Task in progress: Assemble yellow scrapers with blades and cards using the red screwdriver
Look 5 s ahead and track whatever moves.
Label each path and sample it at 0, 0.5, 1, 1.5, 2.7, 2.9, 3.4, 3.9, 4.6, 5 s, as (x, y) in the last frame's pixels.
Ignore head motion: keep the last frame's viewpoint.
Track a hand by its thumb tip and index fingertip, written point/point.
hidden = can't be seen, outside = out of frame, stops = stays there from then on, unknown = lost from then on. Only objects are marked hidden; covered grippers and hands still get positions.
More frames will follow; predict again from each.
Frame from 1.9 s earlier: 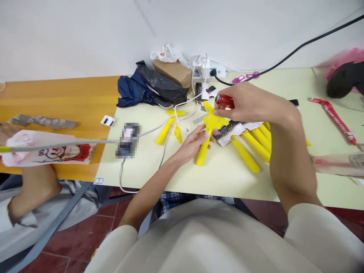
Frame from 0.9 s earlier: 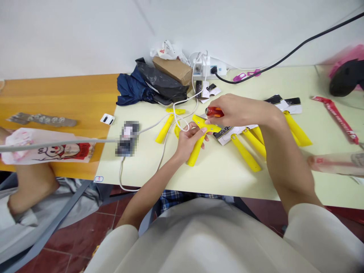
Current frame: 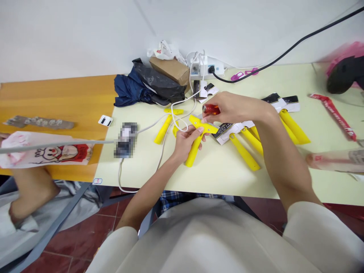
yellow scraper: (197, 140) (198, 141) (185, 130) (188, 131) (197, 139) (198, 136) (198, 137) (198, 137) (191, 130) (188, 129)
red-handled screwdriver: (214, 110) (213, 109) (217, 100) (217, 105) (213, 111) (214, 106) (214, 107) (215, 106) (220, 100) (215, 106)
left hand: (203, 128)/(202, 131) (204, 129)/(201, 133) (185, 115)/(183, 122) (190, 117)/(188, 123) (196, 130)/(199, 130) (200, 128)/(199, 128) (203, 127)/(199, 132) (203, 127)/(199, 132) (193, 119)/(192, 126) (188, 117)/(187, 124)
right hand: (207, 121)/(218, 116) (205, 122)/(215, 117) (214, 110)/(219, 108) (215, 113)/(217, 111) (205, 122)/(217, 119) (206, 119)/(216, 113) (208, 117)/(218, 114) (209, 118)/(219, 114) (220, 108)/(221, 106) (213, 114)/(216, 112)

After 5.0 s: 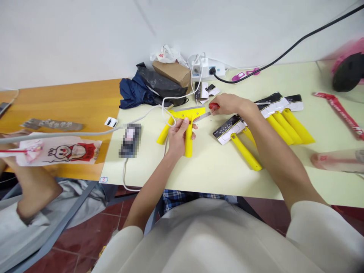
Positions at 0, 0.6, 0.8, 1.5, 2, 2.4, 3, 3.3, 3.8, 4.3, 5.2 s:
yellow scraper: (189, 129) (191, 131) (192, 131) (194, 133) (194, 134) (194, 133) stops
red-handled screwdriver: (216, 107) (212, 108) (208, 111) (210, 109) (210, 109) (211, 110) (212, 105) (216, 104) (212, 108) (214, 107) (269, 68)
left hand: (189, 118)/(188, 124) (194, 119)/(193, 124) (195, 119)/(193, 123) (197, 121)/(199, 123) (197, 121)/(197, 123) (198, 123)/(194, 127) (198, 123)/(192, 128) (200, 125)/(194, 128) (199, 123)/(193, 127) (197, 121)/(193, 126) (198, 124)/(197, 126)
right hand: (214, 115)/(217, 112) (214, 112)/(215, 112) (211, 114)/(211, 114) (209, 116)/(212, 114) (209, 116)/(212, 114) (213, 114)/(214, 113) (207, 119)/(213, 112) (209, 121)/(213, 113) (207, 121)/(214, 115) (208, 119)/(213, 114) (270, 21)/(261, 69)

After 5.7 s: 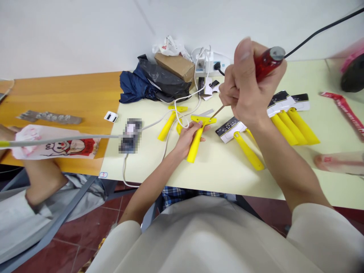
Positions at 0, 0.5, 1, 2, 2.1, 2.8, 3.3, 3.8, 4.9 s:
red-handled screwdriver: (251, 77) (247, 80) (239, 74) (225, 75) (229, 72) (229, 84) (226, 78) (229, 82) (226, 82)
right hand: (243, 29)/(244, 81) (226, 46)/(235, 87) (234, 40)/(237, 73) (206, 89)/(231, 38) (212, 80)/(221, 30) (218, 95)/(210, 45) (221, 77)/(206, 33) (222, 86)/(206, 38) (216, 94)/(205, 55)

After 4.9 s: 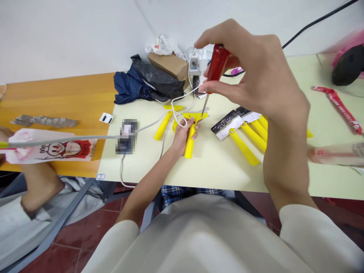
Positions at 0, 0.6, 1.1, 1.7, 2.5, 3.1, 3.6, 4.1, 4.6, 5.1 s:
red-handled screwdriver: (212, 78) (214, 77) (220, 77) (221, 75) (218, 74) (219, 76) (219, 74) (220, 72) (219, 74) (221, 71)
right hand: (203, 91)/(189, 52) (206, 88)/(193, 53) (212, 83)/(194, 44) (211, 86)/(194, 31) (209, 88)/(196, 44) (209, 89)/(196, 45) (209, 81)/(196, 44) (212, 84)/(198, 29) (207, 85)/(196, 46) (209, 87)/(198, 41)

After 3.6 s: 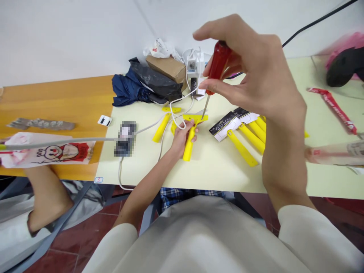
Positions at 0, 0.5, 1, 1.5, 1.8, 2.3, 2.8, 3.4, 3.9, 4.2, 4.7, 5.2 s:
red-handled screwdriver: (214, 77) (215, 76) (214, 78) (216, 75) (216, 76) (220, 73) (232, 62) (228, 59) (239, 106) (236, 108) (223, 91) (224, 91)
right hand: (204, 85)/(192, 49) (208, 87)/(193, 35) (203, 88)/(191, 51) (205, 91)/(193, 46) (203, 91)/(201, 55) (207, 86)/(198, 47) (232, 72)/(209, 16) (226, 63)/(204, 18) (201, 110)/(203, 108) (204, 114)/(203, 114) (193, 94)/(200, 97) unknown

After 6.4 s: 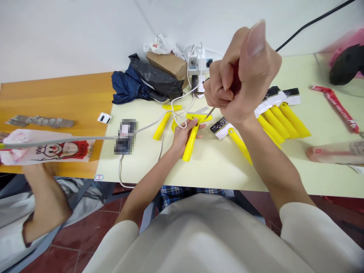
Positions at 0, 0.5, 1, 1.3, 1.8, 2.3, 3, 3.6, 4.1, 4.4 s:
red-handled screwdriver: (234, 83) (225, 75) (221, 74) (218, 73) (215, 71) (219, 74) (221, 72) (217, 72) stops

